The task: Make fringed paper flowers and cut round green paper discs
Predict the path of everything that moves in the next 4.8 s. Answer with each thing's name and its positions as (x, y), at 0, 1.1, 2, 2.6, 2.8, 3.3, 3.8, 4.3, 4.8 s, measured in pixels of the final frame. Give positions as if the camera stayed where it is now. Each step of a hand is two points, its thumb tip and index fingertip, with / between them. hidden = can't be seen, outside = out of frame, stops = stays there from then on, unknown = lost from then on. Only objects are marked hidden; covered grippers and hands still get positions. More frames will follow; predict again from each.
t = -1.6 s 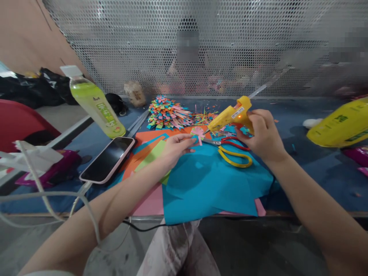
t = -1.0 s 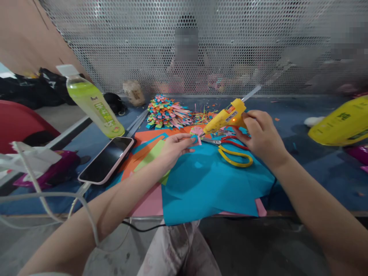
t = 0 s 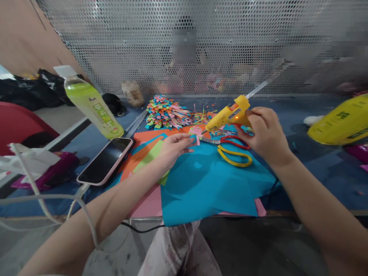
yellow hot glue gun: (231, 114) (245, 129) stops
multicoloured fringed paper flower: hidden (217, 138) (217, 145) (220, 155) (220, 156) (219, 155) (218, 154) (217, 155) (215, 151)
small pink paper disc with tab: (196, 133) (196, 140) (208, 140) (220, 153) (219, 154) (219, 155) (218, 154) hidden hidden
left hand: (198, 138)/(193, 138) (196, 133)/(198, 137) (198, 148)/(204, 135) (209, 161)/(216, 145) (210, 161)/(218, 152) (209, 161)/(218, 146) (208, 160)/(216, 144) (211, 164)/(215, 135) (200, 144)/(201, 127)
right hand: (238, 128)/(243, 118) (219, 140)/(225, 144) (220, 147)/(222, 149) (228, 155)/(224, 157) (233, 160)/(223, 163) (232, 157)/(223, 161) (229, 154)/(222, 156) (225, 156)/(220, 158) (219, 154)/(221, 155)

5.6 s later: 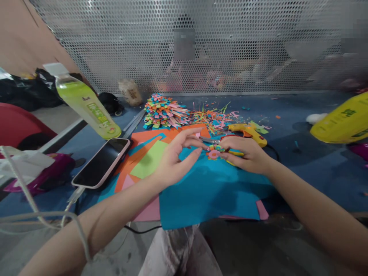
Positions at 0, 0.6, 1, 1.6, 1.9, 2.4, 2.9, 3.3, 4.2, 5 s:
left hand: (202, 150)/(205, 130) (201, 146)/(203, 131) (202, 147)/(204, 131) (204, 151)/(203, 133) (205, 152)/(204, 141) (211, 161)/(208, 144) (209, 160)/(208, 143) (211, 161)/(208, 143) (201, 147)/(202, 135) (207, 154)/(203, 140)
right hand: (220, 155)/(220, 157) (220, 155)/(221, 157) (220, 155)/(223, 158) (222, 155)/(219, 155) (228, 160)/(222, 158) (224, 168)/(219, 163) (225, 168)/(219, 163) (225, 169)/(218, 164) (218, 152)/(223, 155) (218, 154)/(222, 158)

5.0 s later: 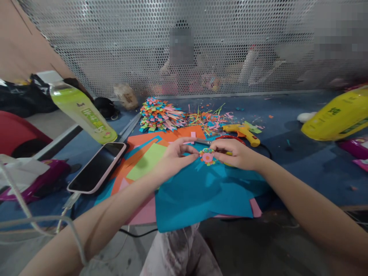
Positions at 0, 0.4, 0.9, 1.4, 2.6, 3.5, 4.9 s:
multicoloured fringed paper flower: (208, 157) (211, 154) (205, 167) stops
left hand: (201, 155)/(197, 141) (195, 147)/(190, 136) (199, 155)/(195, 136) (202, 158)/(200, 140) (205, 154)/(201, 135) (202, 155)/(200, 132) (202, 157)/(206, 133)
right hand: (212, 155)/(215, 158) (213, 151)/(219, 155) (209, 161)/(206, 155) (205, 160)/(208, 158) (209, 155)/(207, 151) (212, 150)/(205, 150) (213, 146)/(212, 147)

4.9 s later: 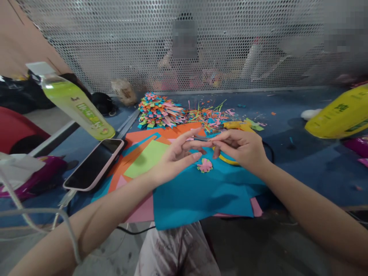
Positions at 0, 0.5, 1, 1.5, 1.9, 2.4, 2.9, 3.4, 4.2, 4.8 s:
multicoloured fringed paper flower: (205, 166) (205, 166) (205, 166) (205, 166) (205, 162) (201, 156) (186, 137) (183, 137) (188, 134) (192, 137)
left hand: (201, 155)/(206, 129) (203, 160)/(208, 134) (199, 154)/(204, 129) (208, 174)/(208, 138) (204, 164)/(209, 141) (203, 162)/(211, 144) (178, 133)/(180, 129) (175, 133)/(177, 129) (189, 140)/(185, 126) (188, 138)/(184, 128)
right hand: (213, 143)/(212, 145) (217, 145)/(214, 148) (218, 141)/(216, 143) (224, 134)/(230, 143) (265, 102)/(266, 124) (212, 143)/(207, 144) (210, 144)/(198, 139) (205, 145)/(200, 142) (187, 137)/(186, 137) (195, 135)/(193, 136)

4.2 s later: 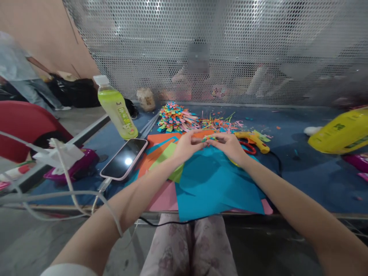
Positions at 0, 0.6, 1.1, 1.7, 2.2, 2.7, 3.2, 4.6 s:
multicoloured fringed paper flower: (208, 139) (213, 141) (212, 144) (213, 147) (204, 137) (194, 129) (197, 132) (205, 142)
left hand: (208, 144)/(204, 132) (209, 142)/(203, 134) (209, 142)/(204, 133) (211, 143)/(205, 134) (202, 135)/(196, 129) (191, 128)/(184, 127) (195, 130)/(188, 128) (204, 141)/(198, 138)
right hand: (207, 141)/(205, 142) (215, 140)/(211, 141) (213, 144)/(212, 146) (211, 147)/(211, 148) (209, 152)/(209, 150) (205, 159)/(197, 152) (203, 168)/(193, 164) (221, 166)/(216, 171)

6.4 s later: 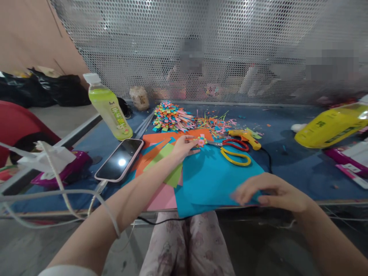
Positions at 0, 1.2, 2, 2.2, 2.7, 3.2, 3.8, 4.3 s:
multicoloured fringed paper flower: (201, 141) (204, 143) (205, 139) (205, 137) (206, 139) (210, 137) stops
left hand: (201, 140)/(194, 138) (204, 141)/(196, 139) (205, 137)/(198, 134) (202, 135)/(195, 131) (202, 133)/(197, 131) (210, 147)/(204, 137) (205, 143)/(202, 133) (194, 130)/(186, 125)
right hand: (257, 208)/(243, 210) outside (230, 198)/(231, 204) (209, 140)/(212, 132) (206, 142)/(207, 144) (209, 139)/(208, 139) (212, 132)/(212, 135) (211, 133)/(211, 136)

